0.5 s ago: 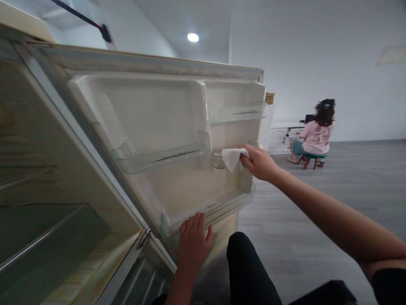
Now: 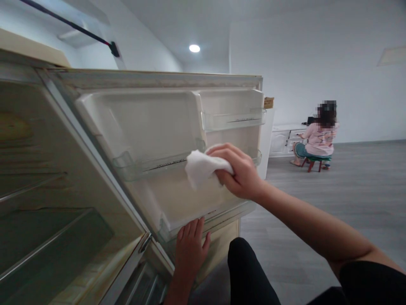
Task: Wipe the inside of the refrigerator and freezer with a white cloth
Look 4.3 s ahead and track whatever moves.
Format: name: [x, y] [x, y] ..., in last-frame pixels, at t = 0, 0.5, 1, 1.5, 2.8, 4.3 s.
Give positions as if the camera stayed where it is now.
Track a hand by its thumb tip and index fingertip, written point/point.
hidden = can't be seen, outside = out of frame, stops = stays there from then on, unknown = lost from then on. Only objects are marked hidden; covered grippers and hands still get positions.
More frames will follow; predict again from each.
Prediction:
white cloth: [203, 168] [165, 228] [170, 229] [194, 195] [189, 194] hidden
white refrigerator door with clear shelves: [179, 158] [185, 160] [185, 160] [192, 157] [189, 154] [185, 153]
left hand: [207, 231]/[205, 218] [149, 229]/[148, 226] [158, 247]/[165, 230] [184, 240]/[177, 230] [191, 232]/[185, 235] [192, 230]/[186, 232]
right hand: [219, 168]/[211, 164] [175, 206]/[175, 203] [158, 242]/[153, 246] [172, 206]/[173, 197] [184, 197]/[184, 195] unknown

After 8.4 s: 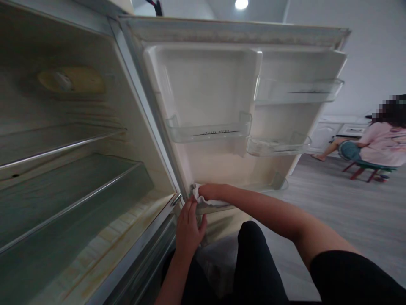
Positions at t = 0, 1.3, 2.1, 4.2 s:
white cloth: [202, 196] [221, 199] [263, 194] hidden
white refrigerator door with clear shelves: [233, 125] [236, 125] [234, 125] [216, 121]
left hand: [203, 214]/[197, 200] [203, 211]/[195, 202] [205, 211]/[196, 202] [213, 203]/[210, 188]
right hand: [203, 199]/[200, 200] [230, 211]/[229, 212] [266, 196]/[268, 199] unknown

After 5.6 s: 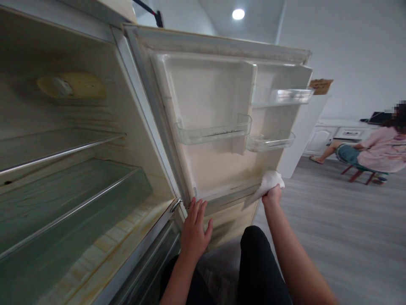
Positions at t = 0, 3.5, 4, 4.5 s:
white cloth: [268, 184] hidden hidden outside
white refrigerator door with clear shelves: [225, 125] [244, 175] [188, 193] outside

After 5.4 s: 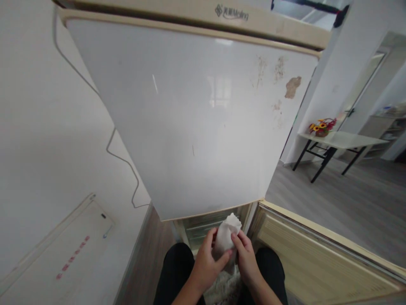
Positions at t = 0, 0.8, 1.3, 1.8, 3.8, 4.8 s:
white cloth: [226, 238] [246, 268] [247, 286] [236, 304] [230, 253] [241, 249]
white plastic freezer drawer: [206, 221] [206, 221] [206, 221] [206, 221] [206, 221] [214, 224]
left hand: [230, 252]/[222, 230] [237, 287]/[237, 257] [224, 304]/[233, 290] [224, 304]/[229, 279] [240, 260]/[241, 257] [220, 231]/[219, 236]
right hand: [231, 234]/[227, 229] [247, 269]/[244, 269] [253, 288]/[250, 284] [236, 301]/[231, 297] [237, 254]/[235, 258] [247, 240]/[238, 239]

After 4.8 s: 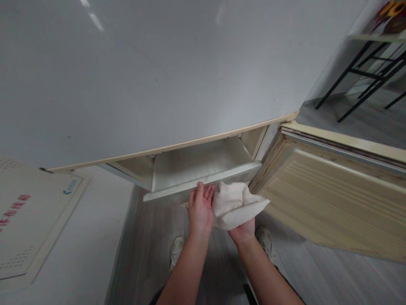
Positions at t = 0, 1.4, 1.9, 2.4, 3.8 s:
white cloth: [237, 205] [223, 229] [239, 221] [210, 177] hidden
white plastic freezer drawer: [200, 172] [202, 185] [204, 184] [201, 189] [202, 188]
left hand: [202, 181]/[202, 189] [199, 210]/[205, 226] [196, 212]/[209, 222] [203, 215]/[222, 223] [194, 210]/[207, 210]
right hand: [249, 193]/[233, 191] [237, 218]/[219, 222] [256, 211]/[240, 208] [204, 166]/[199, 159] unknown

